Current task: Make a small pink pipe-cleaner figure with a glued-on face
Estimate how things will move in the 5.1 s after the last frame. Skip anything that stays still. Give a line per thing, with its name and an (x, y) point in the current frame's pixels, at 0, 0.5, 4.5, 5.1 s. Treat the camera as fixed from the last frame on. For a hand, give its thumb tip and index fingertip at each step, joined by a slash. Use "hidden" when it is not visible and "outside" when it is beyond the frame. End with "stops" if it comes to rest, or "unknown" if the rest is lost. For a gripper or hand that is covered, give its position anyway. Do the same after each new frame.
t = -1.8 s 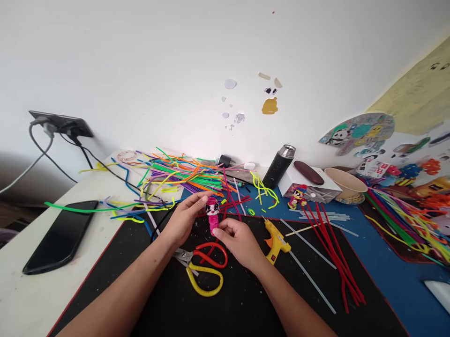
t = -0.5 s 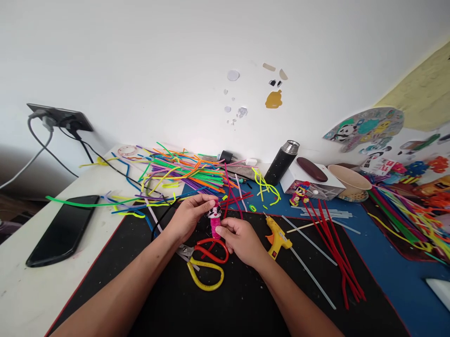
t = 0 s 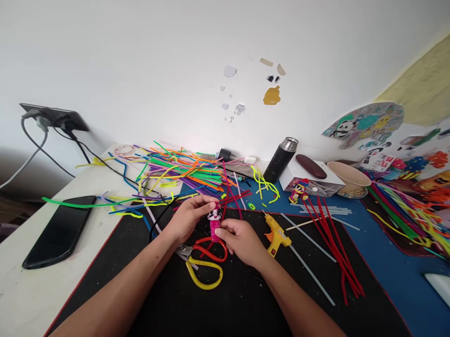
pink pipe-cleaner figure: (214, 223) (228, 217) (231, 221) (231, 221)
left hand: (218, 204)/(217, 202) (209, 192)/(211, 189) (196, 197)/(186, 204) (201, 190)/(197, 195)
right hand: (215, 230)/(217, 238) (229, 225)/(232, 233) (256, 185)/(256, 195) (259, 183)/(258, 182)

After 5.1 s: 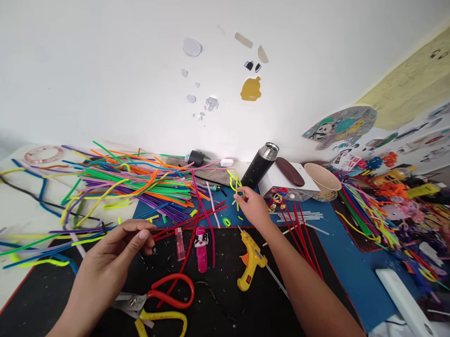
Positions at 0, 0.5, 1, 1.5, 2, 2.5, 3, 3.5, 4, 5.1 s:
bent neon-yellow pipe cleaner: (235, 190) (243, 191) (241, 193) (240, 193) (240, 195) (239, 195) (250, 201) (249, 200) (247, 206) (233, 215)
left hand: (153, 230)/(152, 229) (154, 235)/(155, 236) (156, 238)/(155, 238) (159, 236)/(157, 236) (157, 237)/(157, 236) (156, 236)/(156, 238) (158, 237)/(159, 238) (152, 234)/(153, 236) (147, 246)/(146, 270) (135, 225)/(140, 226)
right hand: (236, 195)/(236, 192) (243, 186)/(242, 189) (239, 198)/(236, 201) (241, 200)/(243, 203) (236, 195)/(241, 206) (237, 196)/(239, 201) (246, 201)/(247, 207) (247, 200)/(248, 204) (242, 205)/(245, 210) (226, 223)/(229, 230)

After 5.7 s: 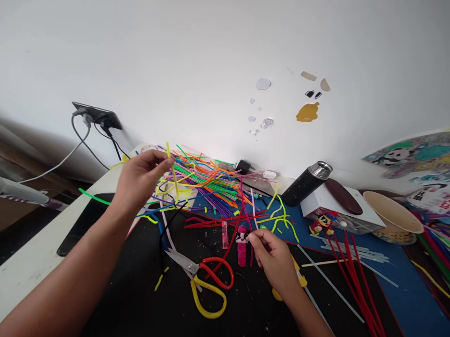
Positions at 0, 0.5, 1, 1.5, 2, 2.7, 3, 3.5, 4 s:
short neon-yellow pipe cleaner: hidden hidden hidden hidden hidden (277, 194) (277, 195) (277, 196) (270, 208)
long yellow pipe cleaner: (173, 171) (103, 139) (219, 225) (232, 238) (298, 230) (291, 223) hidden hidden hidden
left hand: (175, 159)/(172, 161) (111, 128)/(100, 131) (207, 191)/(203, 191) (221, 202)/(214, 202) (211, 202)/(208, 196) (200, 205)/(197, 201) (204, 208)/(201, 207) (207, 211)/(204, 210) (225, 236)/(226, 235)
right hand: (250, 233)/(247, 243) (243, 231)/(239, 236) (232, 248)/(223, 249) (232, 255)/(232, 269) (296, 229)/(297, 243) (289, 218)/(287, 221) (276, 204)/(275, 212) (273, 188)/(275, 201) (265, 220)/(266, 229)

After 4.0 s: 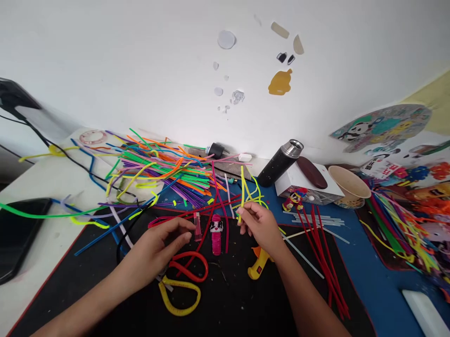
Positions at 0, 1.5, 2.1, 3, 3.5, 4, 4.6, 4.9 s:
short neon-yellow pipe cleaner: (243, 195) (248, 212) (249, 219) (244, 225) (241, 229) (239, 232) (245, 229) (245, 237)
long green pipe cleaner: (49, 216) (49, 216) (49, 216) (49, 216) (108, 178) (122, 169) (125, 172) (125, 172)
left hand: (192, 233)/(195, 230) (218, 237)/(205, 239) (40, 228)/(6, 222) (45, 228)/(25, 210) (104, 181)/(114, 179) (116, 177)/(126, 163) (203, 244)/(196, 235) (222, 248)/(206, 233)
right hand: (238, 208)/(240, 216) (248, 223)/(244, 234) (245, 236)/(244, 244) (241, 243)/(241, 252) unknown

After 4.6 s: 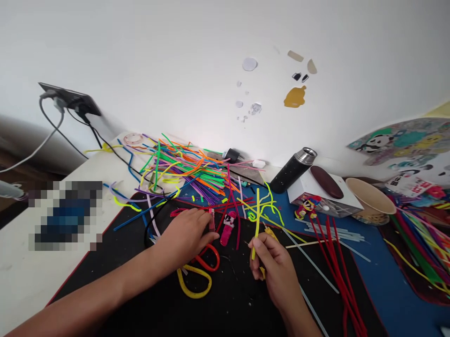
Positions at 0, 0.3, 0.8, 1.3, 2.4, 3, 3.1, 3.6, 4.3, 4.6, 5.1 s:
pink pipe-cleaner figure: (228, 228) (228, 228) (231, 224) (234, 222) (227, 226) (224, 226) (224, 226) (224, 228) (214, 219) (214, 212) (215, 212)
short neon-yellow pipe cleaner: (257, 223) (256, 229) (253, 225) (256, 209) (248, 209) (244, 207) (244, 207) (246, 213) (238, 218) (222, 230) (219, 242)
left hand: (217, 235)/(211, 227) (234, 243)/(220, 228) (226, 229)/(218, 232) (229, 230)/(222, 234) (222, 235)/(219, 230) (220, 238)/(217, 233) (219, 238)/(217, 232) (222, 238)/(217, 234) (215, 224)/(214, 224) (214, 217)/(216, 217) (216, 220)/(213, 218)
right hand: (254, 236)/(249, 248) (253, 242)/(247, 255) (251, 237)/(244, 249) (253, 217)/(247, 227) (244, 218)/(242, 227) (240, 217)/(238, 227) (239, 218)/(238, 227) (239, 221)/(239, 232) (230, 229)/(233, 240) (215, 249)/(219, 257) (214, 244)/(214, 246)

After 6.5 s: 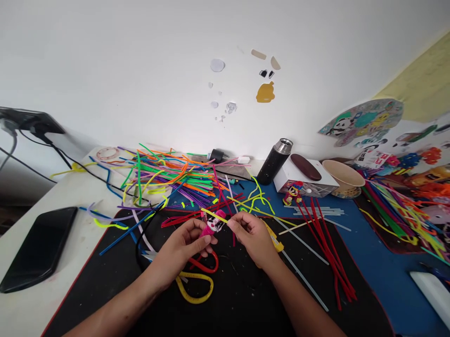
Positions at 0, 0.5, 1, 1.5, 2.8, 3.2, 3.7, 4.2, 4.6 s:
pink pipe-cleaner figure: (213, 227) (214, 226) (215, 225) (216, 227) (217, 235) (216, 242) (213, 246) (211, 247) (211, 250)
short neon-yellow pipe cleaner: (222, 219) (223, 218) (224, 219) (224, 219) (222, 226) (216, 233) stops
left hand: (216, 235)/(209, 233) (218, 234)/(209, 232) (220, 235)/(210, 232) (221, 235)/(210, 233) (222, 246)/(214, 239) (214, 231)/(215, 228) (215, 223)/(217, 231) (214, 221)/(220, 226) (214, 223)/(221, 226)
right hand: (228, 220)/(230, 227) (228, 218)/(229, 225) (227, 220)/(229, 226) (227, 220)/(226, 219) (224, 228)/(221, 225) (220, 234)/(219, 231) (218, 235)/(217, 235) stops

